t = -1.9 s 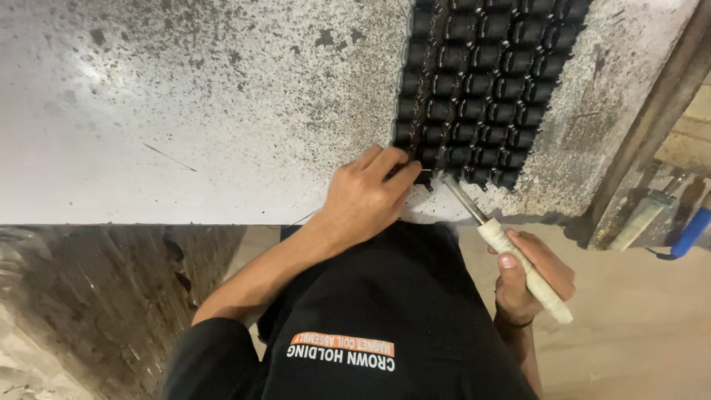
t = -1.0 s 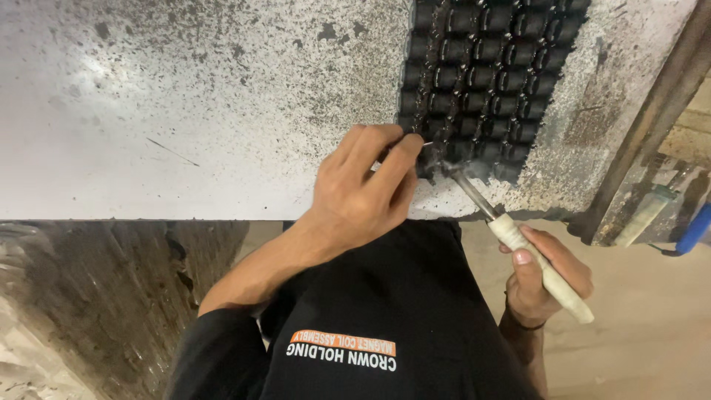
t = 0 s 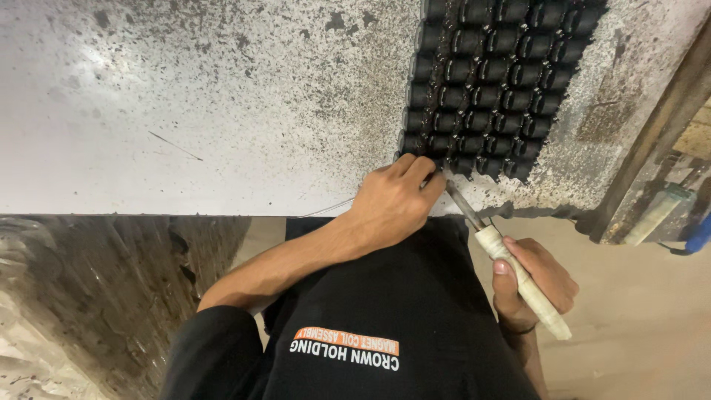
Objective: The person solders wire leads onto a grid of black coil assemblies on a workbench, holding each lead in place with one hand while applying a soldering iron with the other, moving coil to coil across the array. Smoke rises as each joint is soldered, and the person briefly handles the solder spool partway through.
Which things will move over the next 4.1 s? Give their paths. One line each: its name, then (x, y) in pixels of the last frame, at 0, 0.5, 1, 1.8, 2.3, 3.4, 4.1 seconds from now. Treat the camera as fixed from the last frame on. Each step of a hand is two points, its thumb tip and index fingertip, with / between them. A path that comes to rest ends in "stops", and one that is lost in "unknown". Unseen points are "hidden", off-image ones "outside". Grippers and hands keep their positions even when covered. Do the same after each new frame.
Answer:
white-handled soldering iron: (500, 252) (481, 258) (464, 255) (485, 241) (477, 236) (490, 215) (508, 214)
thin solder wire: (438, 173) (395, 178) (400, 177) (406, 166) (414, 160) (421, 137) (426, 140)
left hand: (426, 192)/(438, 176) (380, 192)/(395, 176) (389, 199)/(397, 184) (384, 180)/(404, 156) (403, 177)/(407, 162) (401, 157)/(412, 138) (397, 160)/(412, 139)
right hand: (502, 256)/(512, 241) (484, 270)/(493, 250) (467, 262)/(476, 247) (490, 253)/(498, 230) (479, 243)/(491, 224) (490, 222)/(501, 200) (515, 224)/(524, 200)

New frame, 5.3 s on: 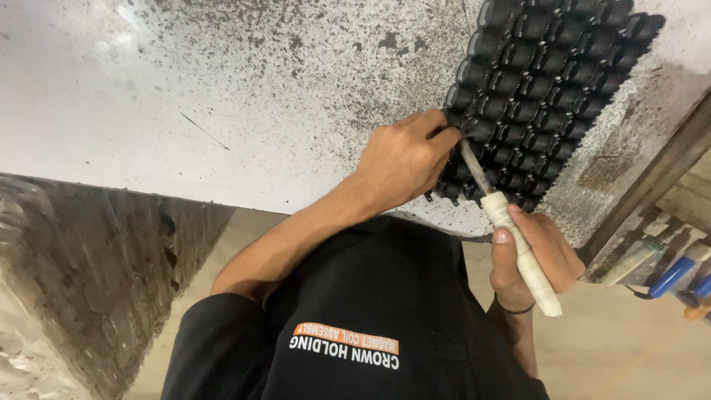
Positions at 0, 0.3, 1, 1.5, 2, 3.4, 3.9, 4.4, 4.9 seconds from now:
white-handled soldering iron: (503, 220) (531, 218) (523, 197) (512, 199) (535, 181) (552, 161) (553, 148) (546, 150) (544, 150)
thin solder wire: (459, 132) (472, 136) (467, 112) (469, 112) (486, 74) (538, 1) (492, 60) (496, 63) (542, 56)
left hand: (444, 153)/(452, 137) (437, 153)/(453, 132) (445, 130)/(455, 114) (455, 130)/(459, 115) (459, 83)/(483, 59) (508, 25)/outside (461, 79)/(479, 63) (464, 86)/(476, 70) (498, 82)/(525, 54)
right hand: (502, 224)/(517, 206) (539, 229)/(567, 217) (527, 206)/(538, 187) (511, 206)/(526, 188) (548, 197)/(579, 185) (562, 172)/(570, 151) (562, 157)/(582, 141) (548, 159)/(563, 138) (544, 158)/(558, 142)

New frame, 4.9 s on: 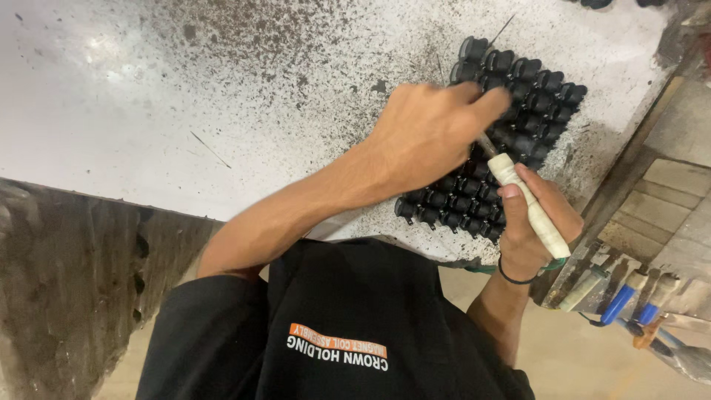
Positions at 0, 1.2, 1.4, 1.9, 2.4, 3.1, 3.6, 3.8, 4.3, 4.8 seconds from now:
white-handled soldering iron: (510, 178) (525, 156) (525, 156) (549, 141) (545, 133) stops
thin solder wire: (507, 100) (480, 89) (479, 87) (513, 16) (489, 63) (493, 63) (486, 59) stops
left hand: (473, 119)/(494, 97) (451, 106)/(463, 93) (458, 101)/(469, 88) (489, 32)/(517, 4) (461, 80)/(470, 71) (471, 77)/(479, 67) (468, 73)/(472, 63) stops
right hand: (510, 185)/(521, 172) (531, 163)/(539, 147) (529, 163)/(537, 150) (561, 153)/(566, 134) (557, 145)/(564, 128) (551, 141)/(563, 128) (556, 147)/(566, 129) (552, 147)/(565, 131) (549, 147)/(559, 128) (548, 145)/(558, 125)

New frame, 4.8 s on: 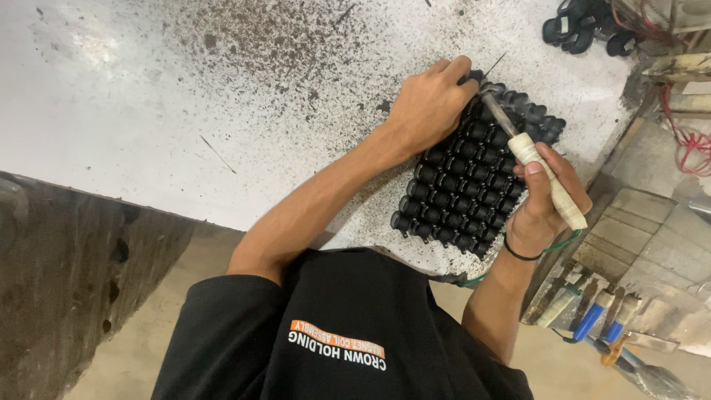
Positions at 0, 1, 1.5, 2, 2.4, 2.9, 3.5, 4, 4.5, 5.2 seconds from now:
white-handled soldering iron: (529, 154) (536, 340) (580, 292) (572, 283) stops
blue-handled soldering iron: (603, 300) (603, 300) (603, 300) (581, 310) (512, 300) (557, 255) (527, 148) stops
thin solder wire: (478, 88) (462, 257) (456, 286) (462, 297) (487, 318) (507, 262) (457, 63) stops
left hand: (458, 98)/(465, 90) (459, 243)/(466, 248) (453, 279)/(458, 281) (458, 289)/(468, 292) (482, 311)/(490, 311) (503, 255)/(510, 255) (437, 67)/(455, 61) (449, 68)/(455, 68) (444, 67)/(448, 71) (451, 66)/(461, 64)
right hand: (533, 163)/(541, 146) (534, 364)/(530, 344) (553, 304)/(556, 299) (554, 307)/(564, 315) (471, 302)/(490, 305) (531, 285)/(541, 228) (506, 148)/(514, 132) (506, 143)/(510, 128) (511, 138)/(511, 126) (513, 141)/(514, 125)

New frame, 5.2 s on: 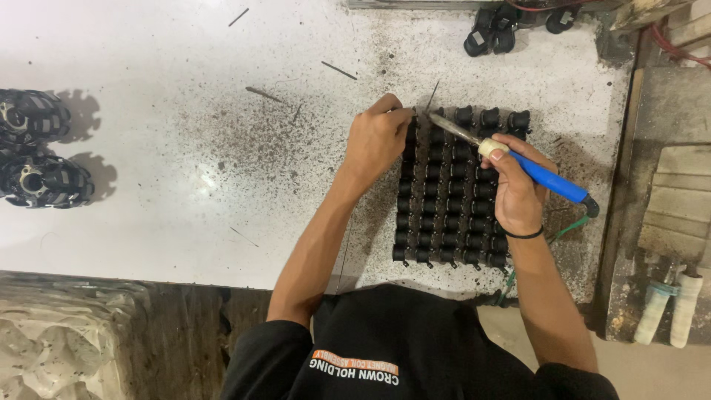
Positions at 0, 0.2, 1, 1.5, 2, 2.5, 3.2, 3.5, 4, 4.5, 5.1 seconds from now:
blue-handled soldering iron: (499, 153) (496, 155) (492, 180) (495, 177) (498, 175) (495, 175) (493, 197) stops
thin solder wire: (413, 112) (415, 112) (416, 133) (417, 132) (416, 131) (415, 128) (412, 151) stops
left hand: (406, 115)/(414, 110) (408, 115)/(414, 109) (405, 137)/(412, 131) (408, 137)/(413, 135) (406, 136)/(413, 130) (412, 130)/(416, 126) (404, 155)/(409, 151) stops
right hand: (496, 153)/(494, 138) (495, 155)/(494, 140) (488, 174)/(488, 160) (494, 169)/(489, 158) (500, 168)/(495, 157) (496, 169)/(490, 157) (494, 192)/(491, 180) stops

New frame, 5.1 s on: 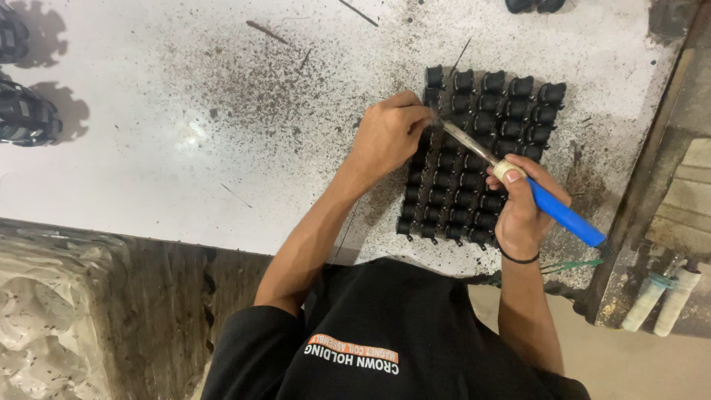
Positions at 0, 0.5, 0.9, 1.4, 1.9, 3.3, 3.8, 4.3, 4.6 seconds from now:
blue-handled soldering iron: (511, 174) (521, 196) (498, 203) (502, 199) (500, 202) (493, 224) (499, 218) (492, 222) (501, 220)
thin solder wire: (432, 117) (418, 121) (431, 135) (433, 136) (430, 139) (426, 154) stops
left hand: (424, 120)/(429, 115) (412, 130)/(417, 121) (419, 144)/(426, 137) (420, 143)/(425, 139) (420, 141)/(426, 136) (418, 162)/(420, 157) stops
right hand: (514, 170)/(512, 155) (525, 193)/(524, 177) (501, 201)/(500, 186) (506, 196)/(503, 181) (506, 198)/(505, 182) (496, 224)/(494, 208) (503, 216)/(499, 200) (500, 219)/(498, 205) (500, 221)/(500, 206)

